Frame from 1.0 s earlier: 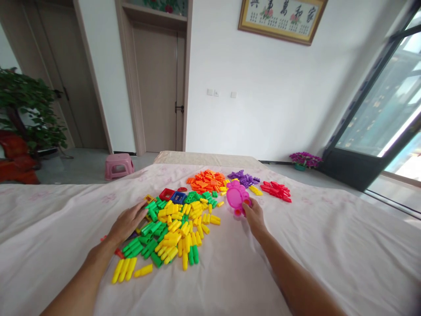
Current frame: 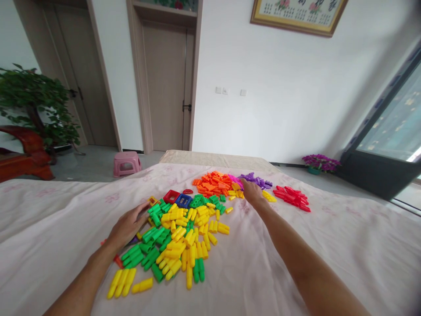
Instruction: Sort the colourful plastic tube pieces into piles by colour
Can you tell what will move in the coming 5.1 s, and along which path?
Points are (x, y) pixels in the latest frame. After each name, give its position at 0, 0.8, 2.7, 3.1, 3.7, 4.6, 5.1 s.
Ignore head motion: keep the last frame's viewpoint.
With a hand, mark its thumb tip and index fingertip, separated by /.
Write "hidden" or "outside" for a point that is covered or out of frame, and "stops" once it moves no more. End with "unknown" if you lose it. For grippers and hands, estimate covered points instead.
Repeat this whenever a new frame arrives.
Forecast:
pink plastic paint palette: (236, 182) (239, 186) (227, 209) (233, 210) stops
left hand: (149, 213)/(149, 203) (150, 212)/(150, 202) (147, 210)/(150, 203) (147, 211)/(152, 204) (149, 216)/(152, 206) (158, 207)/(165, 196) (142, 249)/(158, 231)
right hand: (247, 188)/(240, 180) (247, 191)/(244, 185) (231, 216)/(233, 214) (239, 217)/(239, 215) stops

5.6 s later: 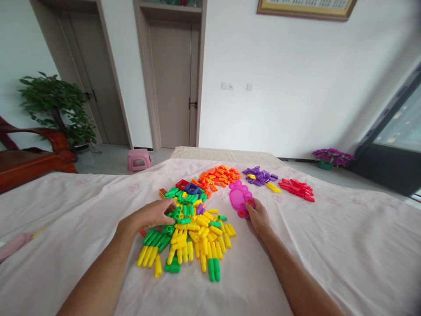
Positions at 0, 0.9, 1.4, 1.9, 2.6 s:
pink plastic paint palette: (240, 198) (240, 198) (246, 167) (232, 170) (232, 164)
pile of orange tube pieces: (218, 177) (218, 177) (218, 177) (216, 177) (217, 196)
left hand: (171, 221)/(174, 211) (172, 194)/(172, 190) (165, 199)/(166, 192) (167, 199)/(167, 191) (164, 196)/(164, 189)
right hand: (245, 203)/(245, 204) (246, 202)/(245, 201) (252, 173)/(252, 168) (240, 172)/(236, 170) (239, 168)/(236, 164)

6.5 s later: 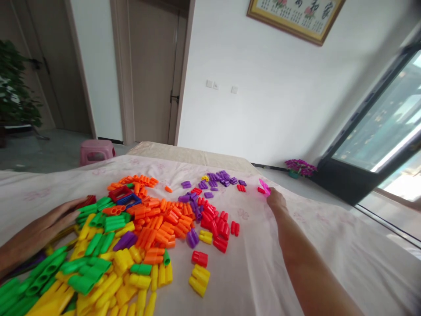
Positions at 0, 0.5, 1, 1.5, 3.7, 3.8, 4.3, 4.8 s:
pink plastic paint palette: (264, 188) (228, 190) (226, 174) (187, 186) (144, 212) (139, 207) (202, 215) (191, 285)
pile of yellow and green tube pieces: (95, 268) (95, 268) (95, 268) (95, 268) (95, 268) (95, 268) (95, 268) (94, 314)
pile of orange tube pieces: (158, 221) (158, 221) (158, 221) (158, 221) (119, 207) (117, 205) (105, 221) (105, 221)
pile of purple tube pieces: (210, 186) (203, 188) (204, 185) (176, 192) (133, 194) (132, 193) (144, 197) (144, 197)
pile of red tube pieces: (216, 224) (216, 224) (216, 224) (216, 224) (140, 246) (136, 245) (150, 279) (146, 283)
right hand: (270, 195)/(269, 190) (240, 191)/(234, 185) (231, 179)/(229, 174) (199, 192)/(191, 185) (146, 217)/(146, 208) (143, 214)/(144, 205) (206, 230)/(211, 219) (192, 304)/(203, 283)

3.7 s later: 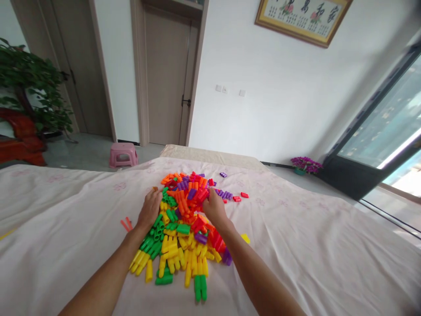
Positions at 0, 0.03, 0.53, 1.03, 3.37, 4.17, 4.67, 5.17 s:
pink plastic paint palette: (203, 197) (200, 194) (240, 199) (239, 239) (204, 189) (222, 178) (226, 171) (199, 181)
pile of yellow and green tube pieces: (174, 246) (174, 246) (174, 246) (181, 255) (187, 238) hidden hidden hidden
pile of orange tube pieces: (184, 195) (184, 193) (180, 203) (180, 203) (176, 198) hidden hidden hidden
pile of red tube pieces: (205, 217) (203, 216) (213, 236) (211, 238) hidden hidden hidden hidden
left hand: (160, 196)/(165, 190) (159, 195)/(164, 190) (162, 194)/(164, 188) (166, 246)/(161, 213) (188, 175)/(190, 177) (159, 168)/(166, 178) (152, 186)/(158, 186) (151, 184)/(156, 183)
right hand: (206, 200)/(202, 195) (204, 198)/(201, 193) (245, 208)/(245, 202) (243, 245)/(245, 239) (206, 194)/(203, 189) (230, 185)/(228, 176) (230, 177)/(229, 171) (209, 181)/(204, 178)

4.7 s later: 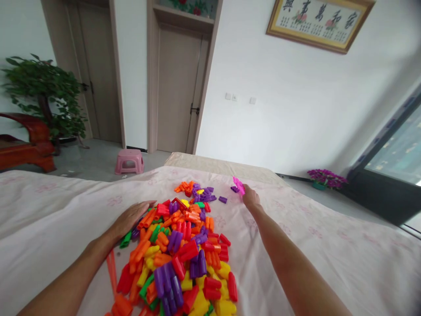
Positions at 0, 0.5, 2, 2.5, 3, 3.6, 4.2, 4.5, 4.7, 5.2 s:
pink plastic paint palette: (239, 186) (206, 197) (206, 210) (194, 200) (244, 248) (239, 235) (233, 222) (254, 251) (252, 257) (256, 259)
left hand: (149, 205)/(157, 203) (147, 202)/(155, 200) (158, 216)/(156, 206) (161, 198)/(173, 196) (157, 300)/(150, 239) (199, 241)/(185, 208) (188, 258)/(190, 224) outside outside (172, 283)/(183, 249)
right hand: (244, 193)/(242, 185) (219, 199)/(213, 194) (213, 222)/(211, 217) (211, 213)/(207, 201) (255, 262)/(252, 254) (222, 241)/(216, 237) (242, 237)/(238, 227) (265, 265)/(261, 256) (264, 271)/(261, 264) (268, 274)/(263, 266)

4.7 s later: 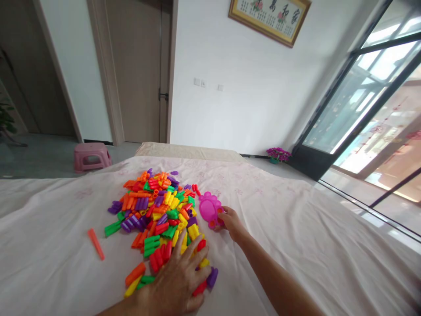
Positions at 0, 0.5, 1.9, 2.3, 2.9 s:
pink plastic paint palette: (211, 210) (214, 210) (205, 199) (199, 208) (189, 224)
left hand: (204, 295)/(212, 272) (151, 234)/(158, 212) (142, 239)/(144, 209) (155, 298)/(163, 243) (176, 230)/(180, 210)
right hand: (218, 216)/(217, 213) (220, 217)/(219, 213) (211, 204)/(210, 201) unknown

